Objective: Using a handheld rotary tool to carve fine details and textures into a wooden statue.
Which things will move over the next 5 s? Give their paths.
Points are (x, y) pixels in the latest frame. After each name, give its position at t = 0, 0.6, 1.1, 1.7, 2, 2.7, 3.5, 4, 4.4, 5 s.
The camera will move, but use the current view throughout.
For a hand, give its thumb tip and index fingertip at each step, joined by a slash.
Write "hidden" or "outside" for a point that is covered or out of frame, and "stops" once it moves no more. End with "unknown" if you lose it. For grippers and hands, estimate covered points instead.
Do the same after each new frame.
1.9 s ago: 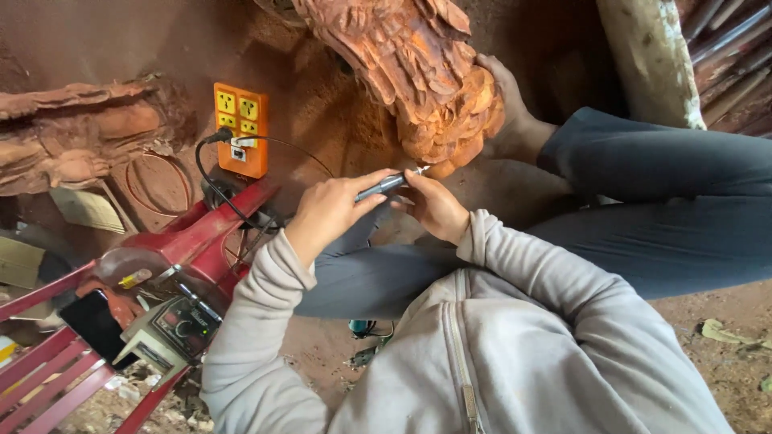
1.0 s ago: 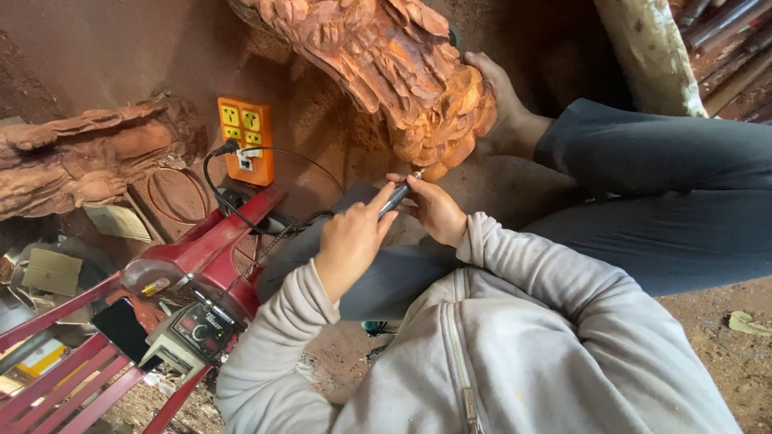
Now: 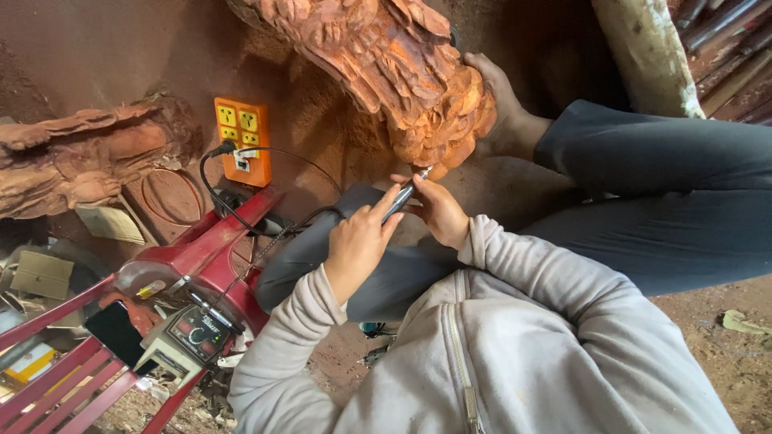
black handheld rotary carving tool: (399, 200) (408, 214) (416, 213) (482, 201) (482, 194) (488, 197) (494, 195) (480, 201) (475, 201) (482, 199)
left hand: (399, 218)/(397, 186) (412, 233)/(399, 198) (420, 228)/(409, 194) (504, 213)/(517, 209) (505, 210)/(512, 191) (510, 207)/(526, 192) (512, 204)/(530, 185) (495, 207)/(514, 207) (488, 206)/(502, 213) (489, 207)/(508, 199)
right hand: (415, 174)/(398, 184) (402, 186)/(406, 202) (416, 181)/(422, 198) (445, 187)/(470, 181) (443, 181)/(471, 180) (443, 180)/(477, 182) (443, 178)/(481, 183) (439, 179)/(481, 184) (434, 176)/(476, 179) (439, 177)/(476, 180)

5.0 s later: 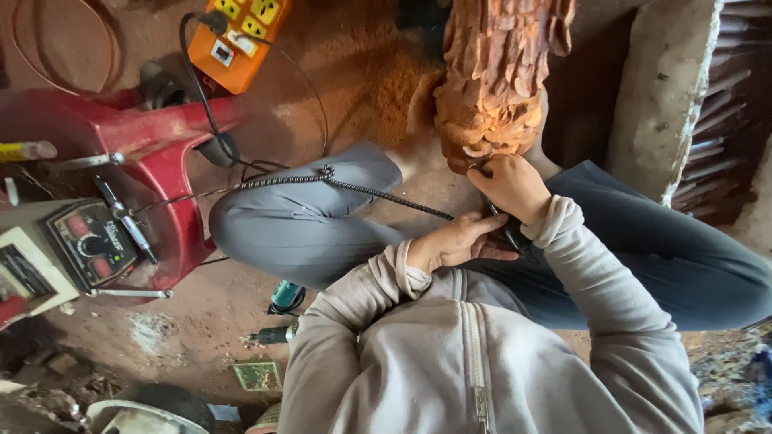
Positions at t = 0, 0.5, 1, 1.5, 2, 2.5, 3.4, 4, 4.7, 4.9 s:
black handheld rotary carving tool: (497, 207) (466, 213) (472, 216) (474, 216) (474, 215) (462, 213) (471, 200) (480, 195) (480, 200) (475, 207)
left hand: (509, 216)/(514, 215) (483, 230)/(469, 213) (483, 225)/(470, 218) (480, 228)/(470, 218) (485, 218)/(474, 215) (468, 232)/(459, 217) (474, 213)/(462, 208) (487, 212)/(471, 208) (492, 216)/(476, 213) (485, 225)/(469, 218)
right hand: (467, 173)/(494, 189) (473, 175)/(466, 187) (476, 167)/(463, 190) (480, 167)/(467, 193) (478, 164)/(468, 190) (472, 174)/(456, 185) (488, 157)/(482, 183) (496, 156)/(484, 181) (490, 159)/(481, 187) (487, 167)/(474, 190)

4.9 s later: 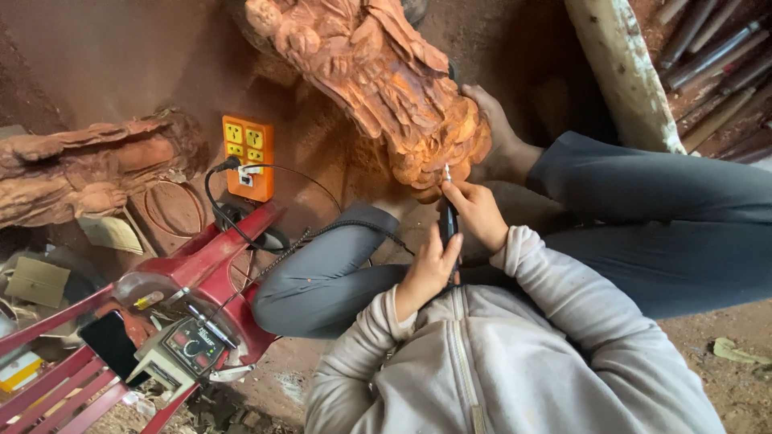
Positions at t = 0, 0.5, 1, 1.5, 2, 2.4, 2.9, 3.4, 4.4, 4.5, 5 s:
black handheld rotary carving tool: (449, 223) (464, 213) (453, 222) (441, 225) (426, 230) (379, 209) (375, 190) (368, 200) (366, 184) (365, 186) (389, 204)
left hand: (459, 238)/(452, 233) (473, 220)/(468, 220) (461, 229)/(459, 227) (450, 233)/(447, 230) (433, 239)/(433, 235) (379, 228)/(379, 196) (368, 202)/(376, 174) (365, 212)/(368, 184) (360, 196)/(367, 172) (358, 197)/(365, 173) (385, 224)/(382, 194)
right hand: (445, 183)/(446, 206) (456, 168)/(460, 193) (433, 178)/(439, 205) (421, 185)/(427, 210) (410, 192)/(421, 212) (395, 182)/(397, 203) (400, 170)/(394, 188) (390, 176)/(388, 195) (393, 169)/(386, 185) (390, 169)/(385, 184) (396, 184)/(397, 197)

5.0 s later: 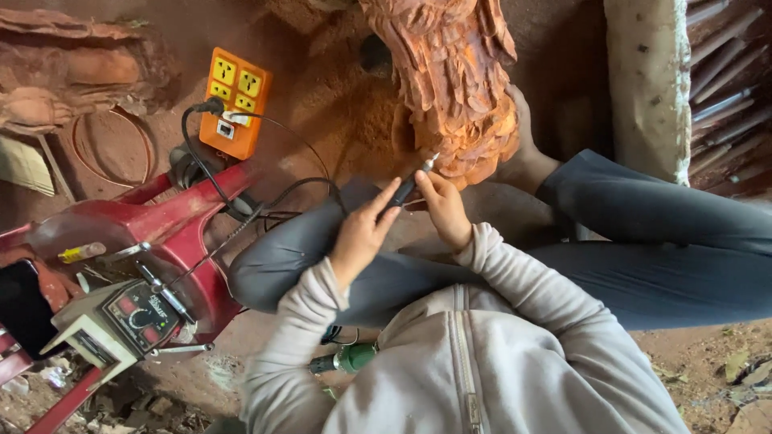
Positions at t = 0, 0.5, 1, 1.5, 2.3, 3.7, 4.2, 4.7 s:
black handheld rotary carving tool: (402, 193) (409, 195) (394, 194) (399, 198) (427, 211) (432, 218) stops
left hand: (397, 213)/(400, 180) (406, 217)/(406, 186) (389, 212)/(392, 181) (398, 215)/(395, 184) (431, 230)/(417, 195) (437, 237)/(427, 201) (437, 233)/(429, 196) (440, 232)/(433, 195)
right hand: (413, 173)/(406, 187) (419, 172)/(414, 193) (408, 168)/(403, 191) (407, 169)/(405, 189) (426, 186)/(433, 202) (434, 188)/(436, 205) (431, 181)/(433, 202) (439, 183)/(440, 202)

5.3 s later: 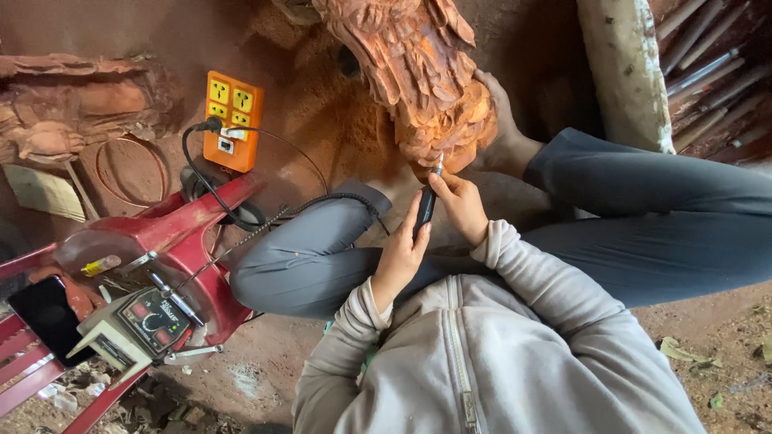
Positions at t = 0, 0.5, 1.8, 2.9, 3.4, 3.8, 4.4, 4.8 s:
black handheld rotary carving tool: (426, 206) (450, 213) (482, 195) (479, 200) (467, 205) (465, 202) (458, 206) (454, 203)
left hand: (430, 225)/(422, 188) (457, 234)/(444, 202) (500, 184)/(502, 187) (488, 182)/(496, 189) (482, 199)/(487, 207) (484, 198)/(482, 209) (476, 201)/(476, 211) (474, 205)/(473, 214)
right hand: (429, 177)/(433, 195) (447, 176)/(450, 198) (457, 164)/(461, 172) (467, 185)/(459, 181) (453, 172)/(459, 193) (451, 161)/(457, 184) (447, 175)/(435, 192) (445, 163)/(446, 191)

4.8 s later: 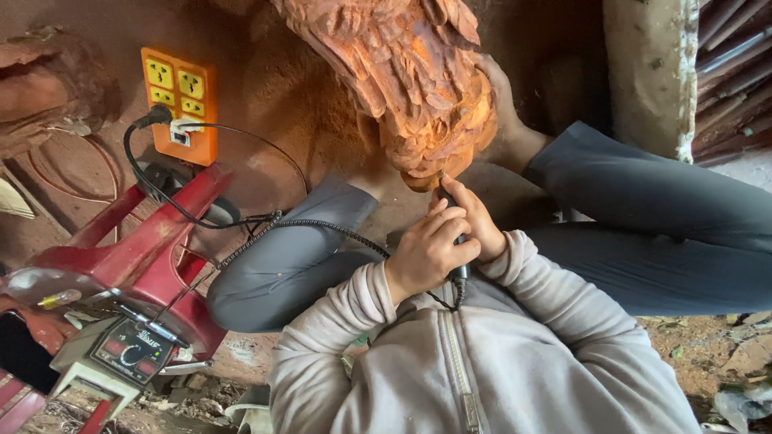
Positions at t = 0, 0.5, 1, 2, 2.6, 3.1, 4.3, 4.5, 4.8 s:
black handheld rotary carving tool: (452, 225) (448, 235) (451, 229) (458, 231) (477, 232) (472, 230) (440, 231) (435, 234) (432, 230)
left hand: (475, 238)/(473, 243) (470, 251)/(470, 255) (463, 250)/(468, 249) (473, 248)/(474, 245) (501, 240)/(497, 241) (493, 239)/(491, 241) (467, 244)/(459, 252) (462, 249)/(454, 256) (455, 241)/(448, 249)
right hand: (441, 170)/(442, 205) (439, 181)/(435, 218) (448, 175)/(441, 211) (448, 171)/(441, 213) (451, 173)/(449, 211) (452, 169)/(450, 208) (419, 187)/(425, 216) (412, 190)/(416, 219) (410, 183)/(414, 214)

